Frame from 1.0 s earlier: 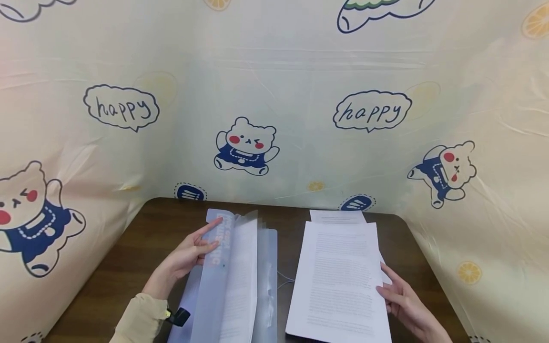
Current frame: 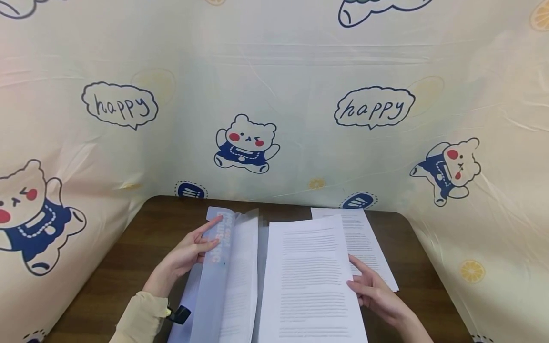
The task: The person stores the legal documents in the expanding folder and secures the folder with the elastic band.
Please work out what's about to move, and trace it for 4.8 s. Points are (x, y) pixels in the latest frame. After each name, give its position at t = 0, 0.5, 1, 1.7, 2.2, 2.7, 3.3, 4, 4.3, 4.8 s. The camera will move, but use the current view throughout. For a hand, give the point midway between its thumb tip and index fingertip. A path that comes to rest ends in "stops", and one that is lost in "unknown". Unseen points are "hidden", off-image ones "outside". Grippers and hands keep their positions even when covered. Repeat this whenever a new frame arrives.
stack of printed documents: (311, 281) (297, 280) (293, 272) (273, 278) (268, 279) stops
right hand: (339, 271) (320, 266) (313, 254) (294, 258) (280, 262) (268, 264) (256, 267) (251, 270) (253, 271) (272, 269)

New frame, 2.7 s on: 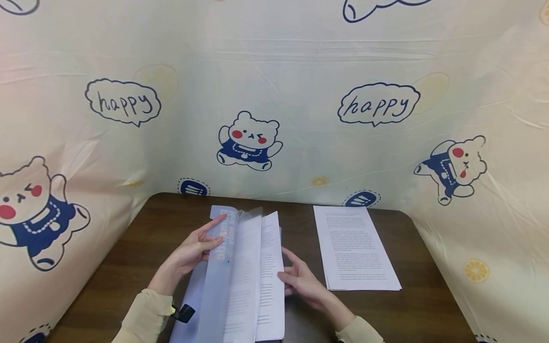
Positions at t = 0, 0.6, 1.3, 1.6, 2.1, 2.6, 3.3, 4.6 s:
right hand: (270, 261) (259, 265) (254, 268) (255, 268) (274, 267) (312, 249) (340, 243) (363, 246)

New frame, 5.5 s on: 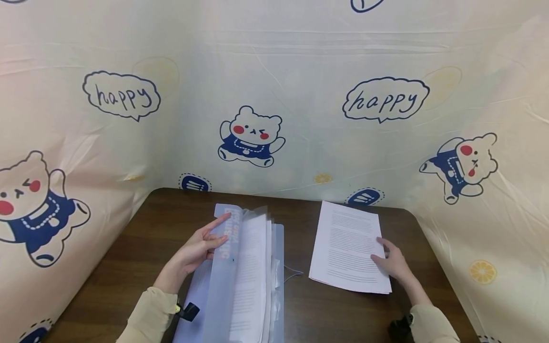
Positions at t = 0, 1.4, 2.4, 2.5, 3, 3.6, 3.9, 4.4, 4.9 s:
stack of printed documents: (350, 246) (332, 252) (320, 287) (320, 287) (306, 276) (294, 278) (296, 274) (283, 283) (281, 283)
right hand: (368, 247) (354, 253) (341, 275) (340, 276) (325, 268) (313, 270) (314, 266) (293, 275) (279, 277)

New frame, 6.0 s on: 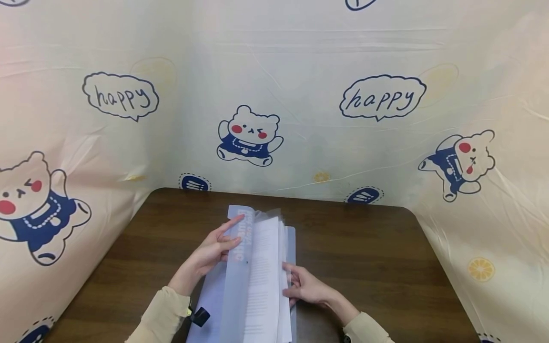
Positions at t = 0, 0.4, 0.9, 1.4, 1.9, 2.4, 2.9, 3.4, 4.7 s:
stack of printed documents: (284, 282) (287, 285) (290, 302) (291, 307) stops
gray elastic band: hidden hidden hidden hidden hidden (306, 273) (303, 273) (299, 277) (294, 273)
left hand: (234, 229) (248, 232) (268, 254) (235, 276) unknown
right hand: (273, 279) (275, 281) (278, 280) (278, 281) (279, 281) (299, 266) (296, 271) (290, 274) (281, 264)

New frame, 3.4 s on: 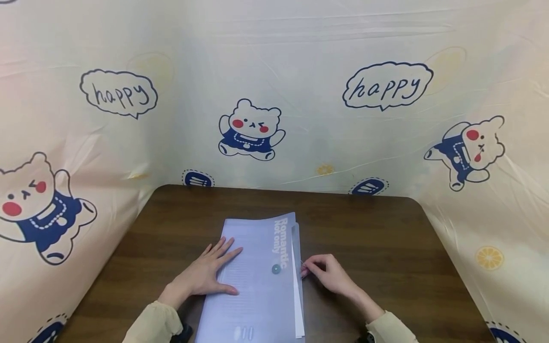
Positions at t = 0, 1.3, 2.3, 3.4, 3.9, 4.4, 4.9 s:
gray elastic band: (305, 271) (299, 267) (295, 265) (284, 265) (277, 265) (272, 265) (286, 266)
right hand: (295, 268) (286, 258) (280, 260) (277, 266) (269, 266) (261, 270) (248, 281)

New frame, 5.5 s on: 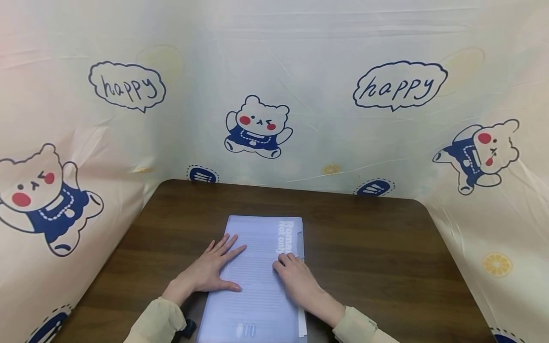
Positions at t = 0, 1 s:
right hand: (272, 272) (290, 269)

